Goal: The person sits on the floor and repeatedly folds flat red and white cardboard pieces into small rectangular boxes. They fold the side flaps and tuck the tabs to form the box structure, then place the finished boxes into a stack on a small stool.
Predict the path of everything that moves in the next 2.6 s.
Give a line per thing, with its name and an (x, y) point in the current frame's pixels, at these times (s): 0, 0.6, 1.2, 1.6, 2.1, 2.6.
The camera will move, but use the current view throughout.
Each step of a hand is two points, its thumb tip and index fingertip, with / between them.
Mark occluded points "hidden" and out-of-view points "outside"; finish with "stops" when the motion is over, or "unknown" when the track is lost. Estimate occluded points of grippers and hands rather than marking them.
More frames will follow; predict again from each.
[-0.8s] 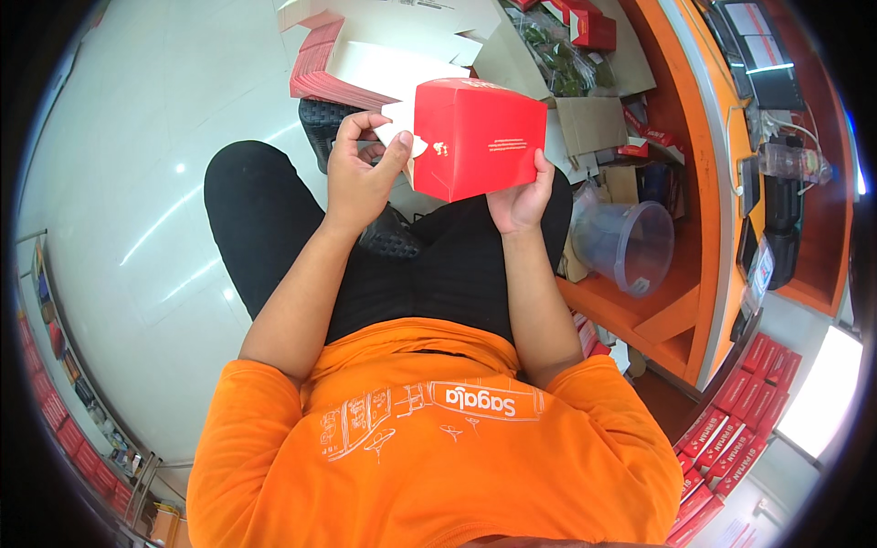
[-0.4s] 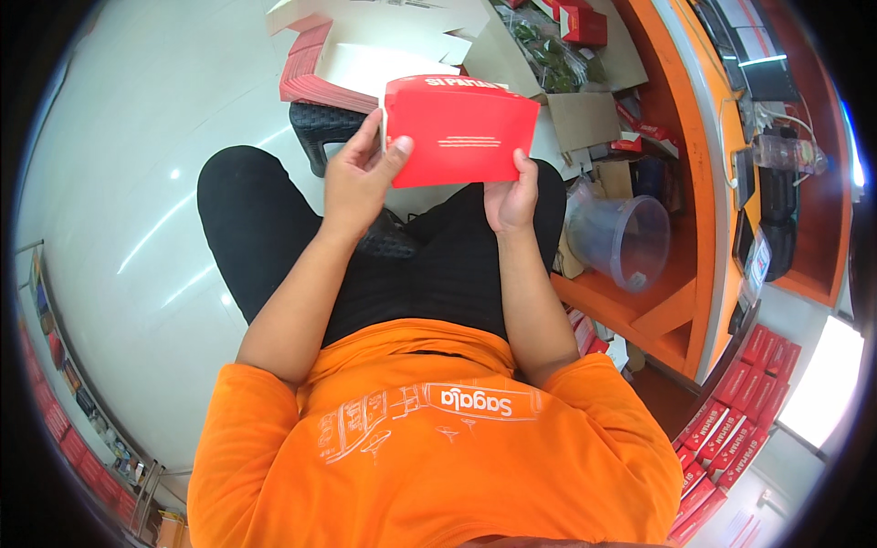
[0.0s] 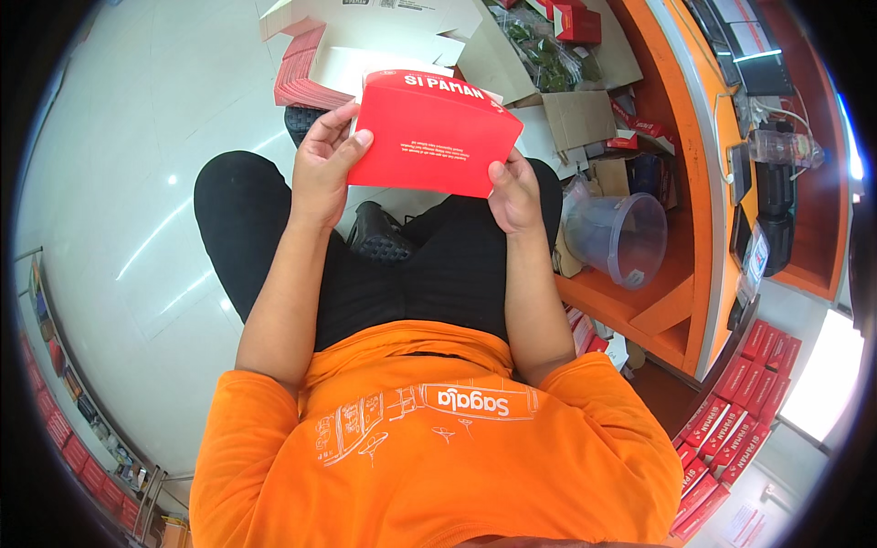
folded red cardboard box: (433, 134) (633, 96) stops
flat red and white cardboard blank: (381, 44) (381, 44) (381, 44) (400, 43) (394, 77) (441, 138)
left hand: (364, 130)/(358, 104) (377, 132)/(387, 117) (359, 129)/(364, 121) (332, 117)/(351, 113) (326, 107)/(318, 82) (399, 150)/(376, 105)
right hand: (498, 162)/(481, 135) (528, 141)/(536, 122) (428, 116)/(429, 114) (477, 109)/(475, 105) (493, 137)/(505, 110) (473, 157)/(482, 156)

